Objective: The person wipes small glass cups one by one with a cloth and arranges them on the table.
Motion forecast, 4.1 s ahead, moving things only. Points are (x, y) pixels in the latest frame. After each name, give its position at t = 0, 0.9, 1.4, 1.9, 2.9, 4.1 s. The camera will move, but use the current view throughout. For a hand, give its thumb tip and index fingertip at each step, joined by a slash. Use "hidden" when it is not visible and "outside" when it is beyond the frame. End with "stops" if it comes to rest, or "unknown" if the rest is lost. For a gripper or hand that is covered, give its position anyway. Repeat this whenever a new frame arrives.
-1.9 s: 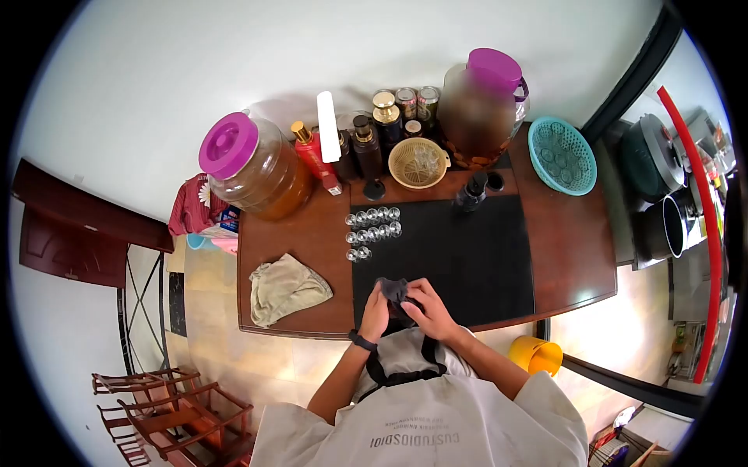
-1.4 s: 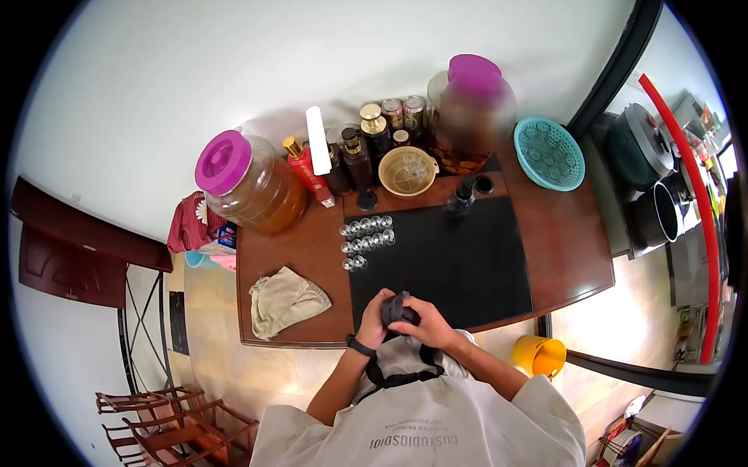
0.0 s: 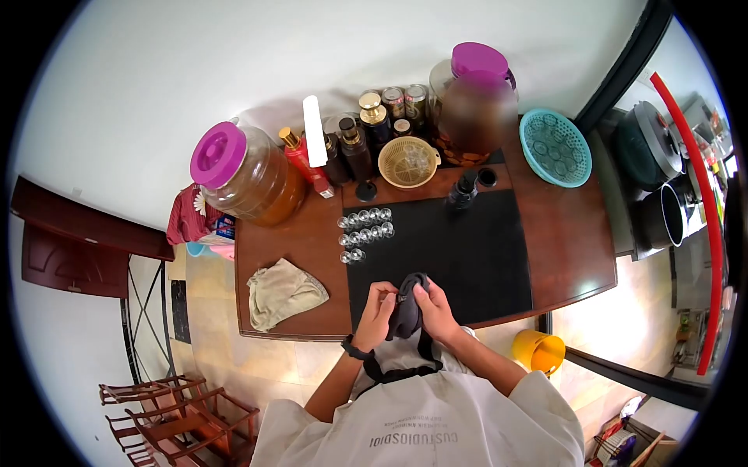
dark grey cloth: (408, 306) (423, 291) (408, 297) (406, 295) stops
left hand: (390, 293)/(394, 289) (406, 298)/(406, 294) (405, 313)/(401, 303) (405, 314)/(397, 301) (369, 299)/(377, 287) (405, 295)/(397, 281)
right hand: (410, 290)/(405, 292) (417, 294)/(419, 285) (409, 295)/(408, 286) (407, 298)/(403, 290) (393, 321)/(394, 311) (395, 302)/(408, 296)

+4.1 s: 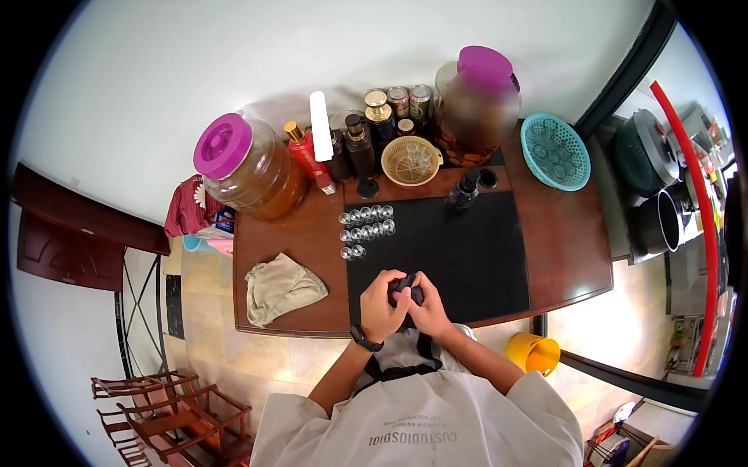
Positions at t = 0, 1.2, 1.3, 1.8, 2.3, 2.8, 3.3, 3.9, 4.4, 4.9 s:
dark grey cloth: (404, 291) (413, 287) (412, 288) (399, 298) (407, 289) (405, 307) (406, 294) (402, 298) (402, 289) (397, 298)
small stemmed glass cup: hidden (395, 290) (396, 286) (382, 286) (384, 285) (392, 290) (379, 293) (376, 296) (376, 298) (381, 306)
left hand: (408, 290)/(400, 275) (401, 294)/(400, 282) (396, 287)/(395, 280) (375, 269)/(384, 283) (366, 269)/(369, 280) (381, 277)/(375, 279) (385, 296)/(387, 282) (386, 300)/(385, 284) (385, 307)/(378, 290) (393, 317)/(383, 280)
right hand: (397, 297)/(411, 291) (414, 280)/(417, 280) (413, 286)/(418, 283) (401, 302)/(404, 292) (400, 305)/(402, 293) (404, 308)/(393, 295) (399, 311)/(394, 298) (396, 307)/(393, 297) (401, 303)/(401, 289) (400, 314)/(390, 301)

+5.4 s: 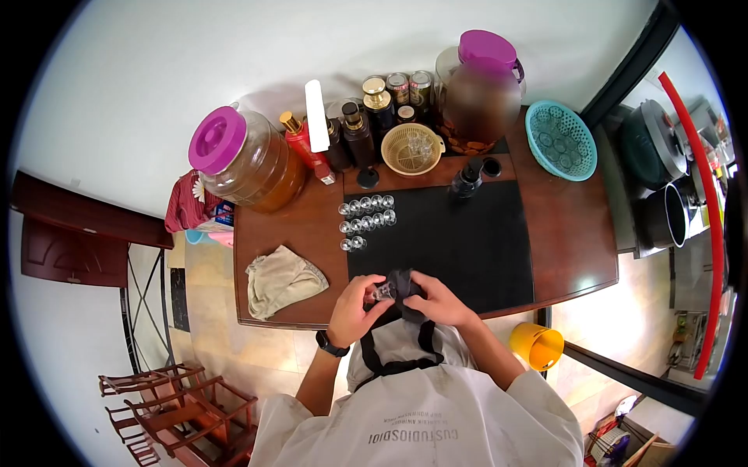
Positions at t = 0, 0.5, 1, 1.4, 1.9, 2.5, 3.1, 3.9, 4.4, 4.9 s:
dark grey cloth: (404, 292) (393, 283) (415, 271) (436, 279) (435, 281) (435, 281) (435, 280) (435, 281) (436, 277) (440, 275)
small stemmed glass cup: (381, 292) (379, 301) (385, 282) (374, 269) (376, 267) (372, 250) (370, 241) (367, 240) hidden hidden
left hand: (389, 303)/(382, 277) (372, 280)/(382, 273) (388, 287)/(386, 275) (380, 273)/(370, 267) (379, 288)/(373, 274) (385, 279)/(376, 257) (385, 269)/(374, 248) (385, 268)/(373, 248) (408, 194)/(410, 177) (412, 153)/(410, 149)
right hand: (407, 302)/(396, 287) (396, 306)/(395, 297) (416, 279)/(417, 261) (453, 281)/(460, 273) (453, 278)/(462, 268) (453, 277)/(463, 265) (453, 277)/(463, 265) (453, 276)/(463, 268) (454, 278)/(460, 271) (455, 278)/(458, 273)

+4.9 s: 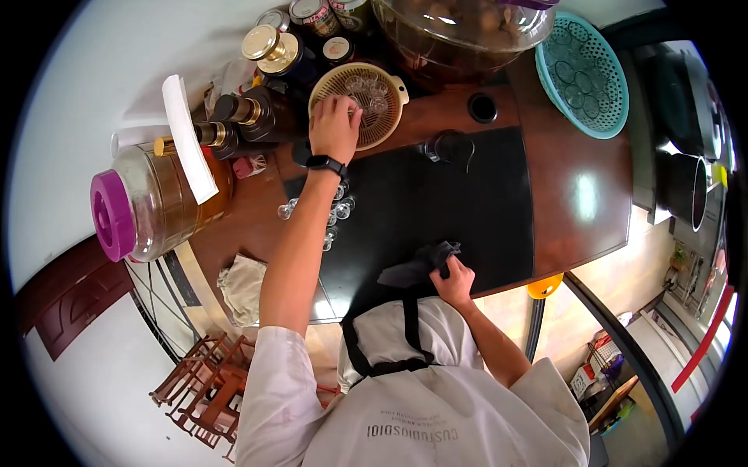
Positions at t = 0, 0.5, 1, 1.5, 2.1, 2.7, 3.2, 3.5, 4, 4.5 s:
dark grey cloth: (421, 266) (415, 274) (383, 344) (380, 365) (374, 364) (373, 363) (364, 358) (376, 355) (378, 356) (369, 374)
small stemmed glass cup: (353, 112) (317, 254) (364, 341) (356, 364) (352, 360) (348, 361) (341, 355) hidden hidden hidden
left hand: (358, 112)/(352, 108) (330, 258)/(304, 253) (366, 343)/(364, 333) (371, 366)/(360, 363) (366, 358)/(355, 348) (367, 359)/(354, 345) (353, 354)/(346, 347) (359, 358)/(357, 350) (353, 347)/(364, 339) (353, 367)/(360, 368)
right hand: (439, 268)/(443, 262) (439, 270)/(442, 265) (384, 354)/(383, 343) (385, 368)/(373, 353) (375, 370)/(366, 357) (375, 370)/(364, 357) (374, 374)/(363, 365) (365, 367)/(376, 357) (363, 363)/(376, 357) (365, 355)/(369, 354)

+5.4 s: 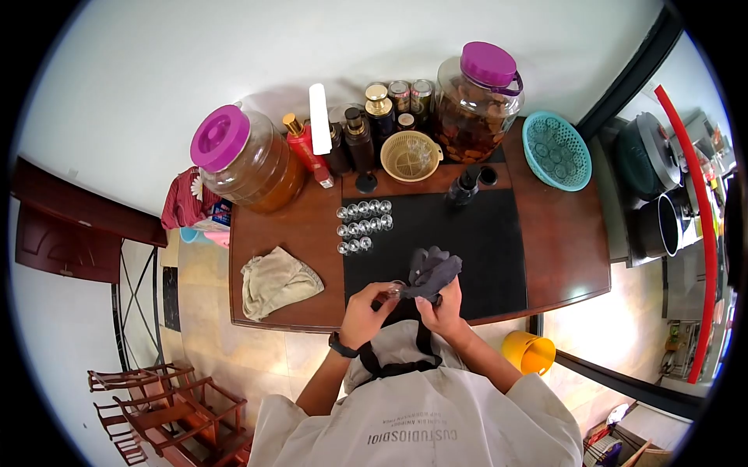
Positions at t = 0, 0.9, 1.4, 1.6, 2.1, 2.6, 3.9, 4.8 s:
dark grey cloth: (430, 274) (401, 293) (416, 289) (410, 287) (408, 290) (399, 297) (402, 302) (431, 276)
small stemmed glass cup: (393, 291) (391, 278) (414, 270) (413, 271) (396, 285) (384, 295) (385, 296) (379, 239)
left hand: (394, 301)/(397, 287) (408, 307)/(393, 262) (407, 305)/(399, 282) (398, 304)/(392, 283) (398, 288)/(394, 280) (383, 278)/(387, 279) (381, 284)/(392, 287) (381, 245)/(380, 232)
right hand: (415, 293)/(422, 285) (410, 281)/(403, 275) (430, 268)/(428, 261) (429, 269)/(427, 263) (410, 285)/(413, 276) (406, 292)/(404, 290) (404, 300)/(405, 302) (447, 277)/(453, 277)

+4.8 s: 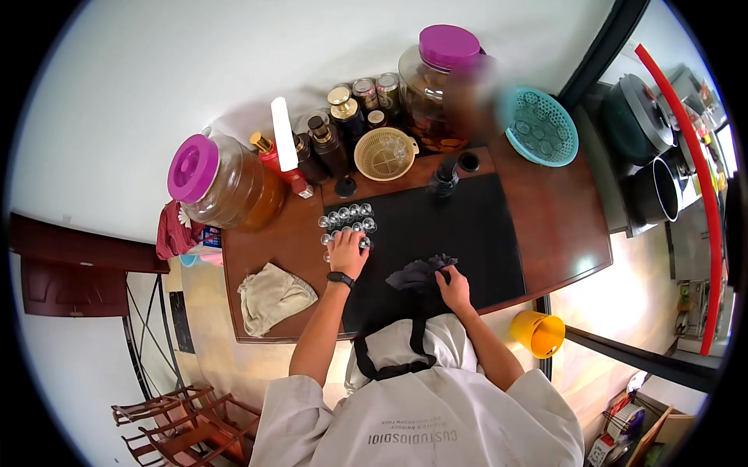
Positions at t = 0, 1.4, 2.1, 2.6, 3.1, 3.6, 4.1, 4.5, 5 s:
dark grey cloth: (421, 273) (422, 272) (416, 269) (381, 294) (398, 300) (391, 295) (382, 317) (384, 314) (393, 299)
small stemmed glass cup: hidden (394, 152) (364, 260) (366, 301) (385, 309) (381, 310) (368, 317) (370, 310) hidden
left hand: (366, 249)/(362, 236) (394, 162)/(394, 153) (363, 250)/(359, 240) (364, 298)/(363, 296) (392, 308)/(381, 304) (377, 295)/(379, 302) (369, 292)/(372, 303) (362, 290)/(371, 298) (391, 309)/(385, 297)
right hand: (437, 273)/(444, 272) (437, 277)/(444, 275) (433, 275)/(436, 274) (385, 316)/(383, 304) (401, 294)/(398, 291) (395, 295)/(397, 288) (384, 327)/(385, 319) (390, 318)/(385, 311) (395, 288)/(393, 285)

